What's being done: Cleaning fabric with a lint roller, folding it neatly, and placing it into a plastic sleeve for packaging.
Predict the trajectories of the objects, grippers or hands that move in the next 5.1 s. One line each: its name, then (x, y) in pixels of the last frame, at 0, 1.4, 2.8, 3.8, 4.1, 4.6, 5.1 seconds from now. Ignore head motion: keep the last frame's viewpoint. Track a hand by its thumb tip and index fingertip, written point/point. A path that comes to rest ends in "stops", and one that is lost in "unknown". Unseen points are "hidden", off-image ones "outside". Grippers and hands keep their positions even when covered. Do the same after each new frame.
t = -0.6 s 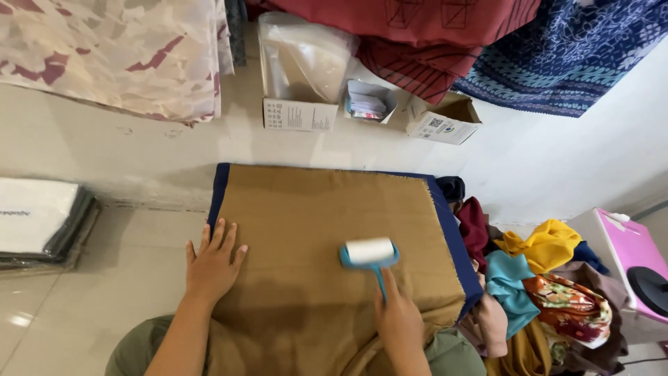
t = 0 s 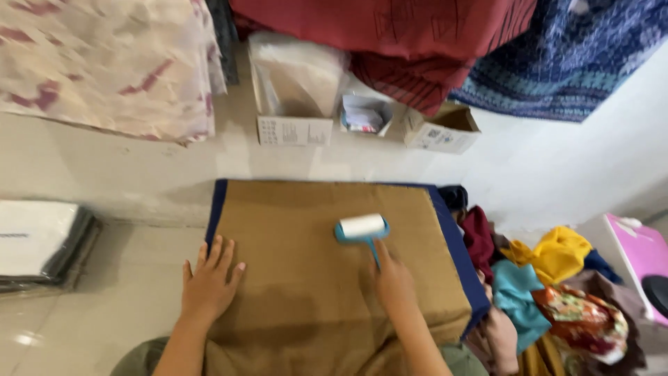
blue-handled lint roller: (363, 230) (438, 291) (279, 294) (420, 272) (274, 281) (438, 260) (287, 291)
right hand: (374, 266)/(377, 240) (452, 329)/(454, 299) (320, 305)/(308, 289) (456, 285)/(443, 267) (312, 281)/(300, 268) (468, 258)/(453, 250) (333, 289)/(319, 275)

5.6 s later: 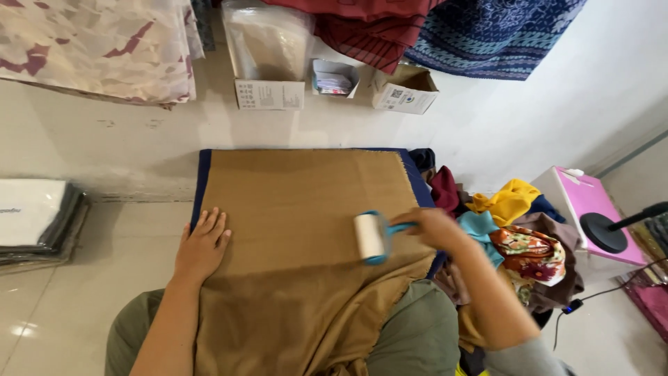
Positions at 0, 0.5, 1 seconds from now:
blue-handled lint roller: (374, 236) (390, 222) (292, 218)
right hand: (402, 234)/(391, 224) (425, 226)/(410, 212) (320, 213)/(311, 204)

